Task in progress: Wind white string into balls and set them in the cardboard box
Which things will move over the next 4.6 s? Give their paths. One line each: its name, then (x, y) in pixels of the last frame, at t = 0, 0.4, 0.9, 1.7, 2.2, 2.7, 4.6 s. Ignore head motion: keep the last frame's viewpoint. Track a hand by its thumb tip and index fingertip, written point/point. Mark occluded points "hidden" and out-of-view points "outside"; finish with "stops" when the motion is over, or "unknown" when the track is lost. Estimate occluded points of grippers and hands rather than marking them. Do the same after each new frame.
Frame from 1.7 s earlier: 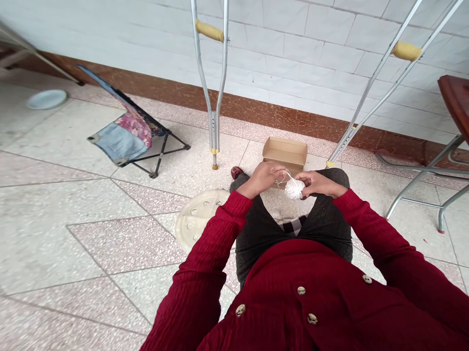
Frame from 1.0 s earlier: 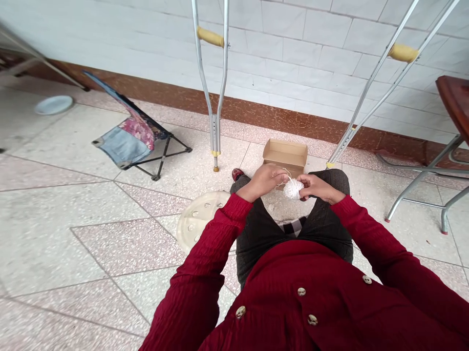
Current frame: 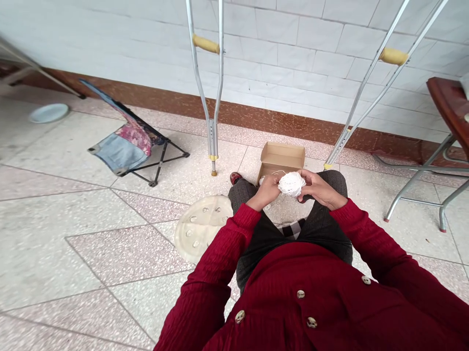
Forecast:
large white string ball: (292, 184) (299, 164) (293, 193) (298, 186) (294, 192) (300, 159) (294, 192)
white string strand and small coil: (277, 175) (290, 187) (285, 176) (282, 178) (285, 179) (298, 185) (284, 179)
left hand: (293, 184)/(292, 188) (291, 196)/(288, 207) (287, 179)/(287, 187) (291, 184)/(293, 191) (290, 184)/(289, 191) (298, 196)/(294, 206) (288, 179)/(289, 185)
right hand: (298, 195)/(292, 178) (301, 174)/(299, 159) (298, 202)/(291, 184) (303, 193)/(296, 179) (298, 196)/(294, 185) (301, 168)/(304, 159) (302, 196)/(294, 184)

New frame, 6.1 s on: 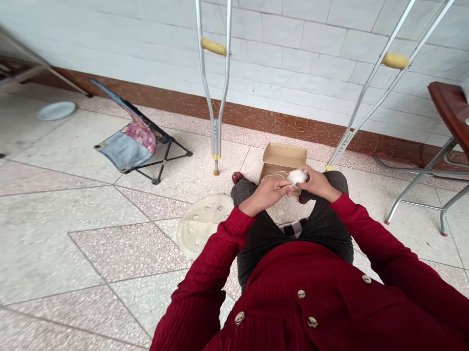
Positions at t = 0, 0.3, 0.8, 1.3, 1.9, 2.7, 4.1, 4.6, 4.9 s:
large white string ball: (298, 177) (297, 190) (299, 169) (301, 176) (297, 194) (294, 198) (301, 159) (296, 186) (302, 165)
white string strand and small coil: (289, 184) (286, 178) (297, 188) (284, 178) (291, 179) (286, 189) (296, 185) (289, 171) (291, 178)
left hand: (292, 188)/(291, 198) (290, 177)/(289, 185) (294, 193)/(292, 202) (292, 183)/(294, 190) (292, 180)/(292, 185) (291, 189)/(291, 193) (297, 195)/(293, 205) (291, 170)/(291, 175) (294, 178)/(295, 185)
right hand: (297, 185)/(298, 172) (305, 200)/(295, 183) (297, 177)/(303, 165) (306, 183)/(301, 172) (303, 203)/(297, 191) (298, 202)/(297, 194) (300, 167)/(302, 155) (304, 194)/(295, 178) (305, 172)/(301, 162)

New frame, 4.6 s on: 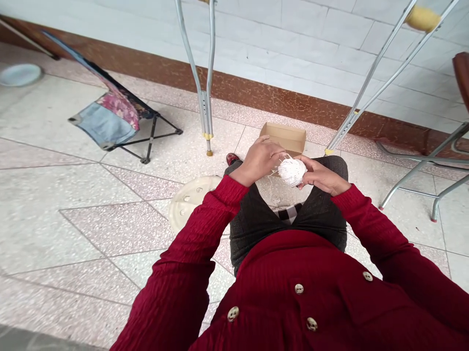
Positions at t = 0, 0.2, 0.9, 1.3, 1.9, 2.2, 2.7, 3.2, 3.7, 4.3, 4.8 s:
large white string ball: (292, 172) (300, 149) (300, 167) (297, 165) (296, 160) (303, 142) (298, 170) (302, 145) (311, 136) (298, 180) (311, 139)
white string strand and small coil: (285, 155) (287, 162) (283, 163) (280, 162) (276, 160) (296, 173) (295, 171) (293, 169) (289, 166) (284, 167) (289, 169)
left hand: (287, 154)/(287, 159) (290, 163)/(291, 170) (289, 164)/(291, 171) unknown
right hand: (300, 181)/(292, 162) (303, 156)/(298, 145) (307, 178)/(298, 157) (295, 174)/(299, 162) (302, 170)/(298, 151) (299, 153)/(304, 137) (305, 177)/(294, 157) (298, 152)/(307, 132) (304, 145)/(314, 124) (305, 186)/(292, 169) (316, 137)/(309, 136)

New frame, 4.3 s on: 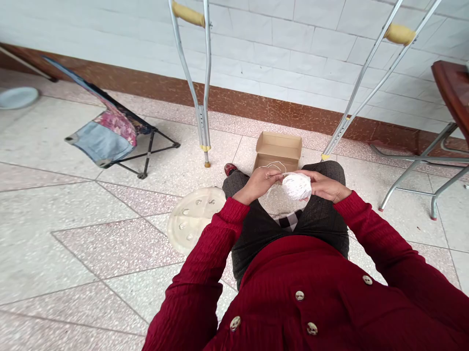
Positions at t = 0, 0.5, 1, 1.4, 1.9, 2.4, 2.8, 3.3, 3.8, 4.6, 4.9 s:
large white string ball: (296, 186) (306, 147) (308, 143) (296, 169) (291, 166) stops
white string strand and small coil: (282, 175) (287, 176) (283, 180) (260, 178) (263, 177) (274, 182) (277, 179) (279, 183) (283, 186) (282, 181) (281, 187)
left hand: (284, 177)/(284, 184) (287, 187)/(288, 196) (281, 195)/(281, 205) (263, 182)/(267, 188) (265, 182)/(268, 188) (272, 174)/(275, 179) (278, 174)/(280, 177) (278, 176)/(281, 180) (278, 172)/(282, 176) (280, 169)/(286, 174) (277, 170)/(281, 175)
right hand: (303, 192)/(290, 177) (310, 145)/(304, 144) (313, 138)/(306, 137) (299, 164)/(296, 166) (289, 164)/(291, 165) (281, 173)/(282, 172) (277, 182)/(273, 182) (281, 189)/(283, 197) (288, 195)/(288, 202) (281, 188)/(280, 186) (282, 195)/(282, 199)

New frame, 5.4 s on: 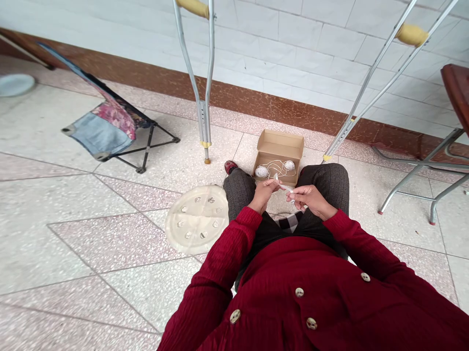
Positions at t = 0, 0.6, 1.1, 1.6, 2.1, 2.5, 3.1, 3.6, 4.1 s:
white string strand and small coil: (287, 189) (295, 188) (297, 186) (290, 194) (291, 188) (292, 189) (292, 199) (290, 205) (289, 197)
left hand: (282, 179)/(283, 184) (296, 186)/(299, 187) (294, 202)/(290, 211) (286, 184)/(285, 193) (289, 199)/(287, 207) (288, 192)/(287, 202) (288, 197)/(286, 208) (284, 194)/(281, 203) (288, 204)/(285, 214)
right hand: (290, 195)/(288, 196) (297, 191)/(293, 191) (300, 177)/(295, 172) (293, 197)/(285, 196) (293, 190)/(288, 190) (295, 193)/(287, 187) (301, 212)/(287, 198) (296, 223)/(286, 205) (293, 216)/(285, 195)

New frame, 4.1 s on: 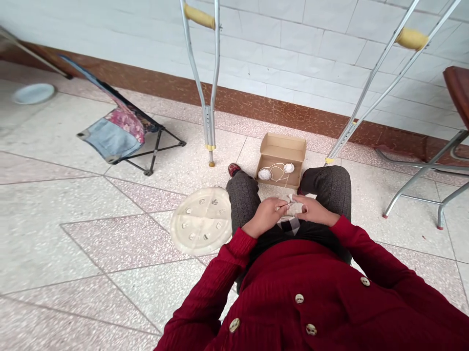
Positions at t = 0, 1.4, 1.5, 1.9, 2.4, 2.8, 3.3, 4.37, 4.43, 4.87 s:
white string strand and small coil: (290, 199) (296, 201) (299, 189) (295, 198) (291, 204) (290, 198) (292, 184) (290, 200) (293, 198) (290, 194)
left hand: (289, 206)/(286, 216) (292, 206)/(290, 216) (297, 211)/(293, 221) (291, 198)/(288, 208) (287, 194)/(285, 201) (291, 204)/(288, 214) (294, 205)/(289, 216) (284, 189)/(284, 197) (285, 189)/(285, 198) (286, 197)/(283, 207)
right hand: (294, 218)/(287, 197) (307, 229)/(290, 200) (304, 217)/(293, 189) (307, 228)/(290, 197) (303, 233)/(286, 208) (297, 223)/(286, 200) (296, 213)/(288, 185) (299, 226)/(284, 202) (302, 223)/(286, 197) (293, 217)/(284, 194)

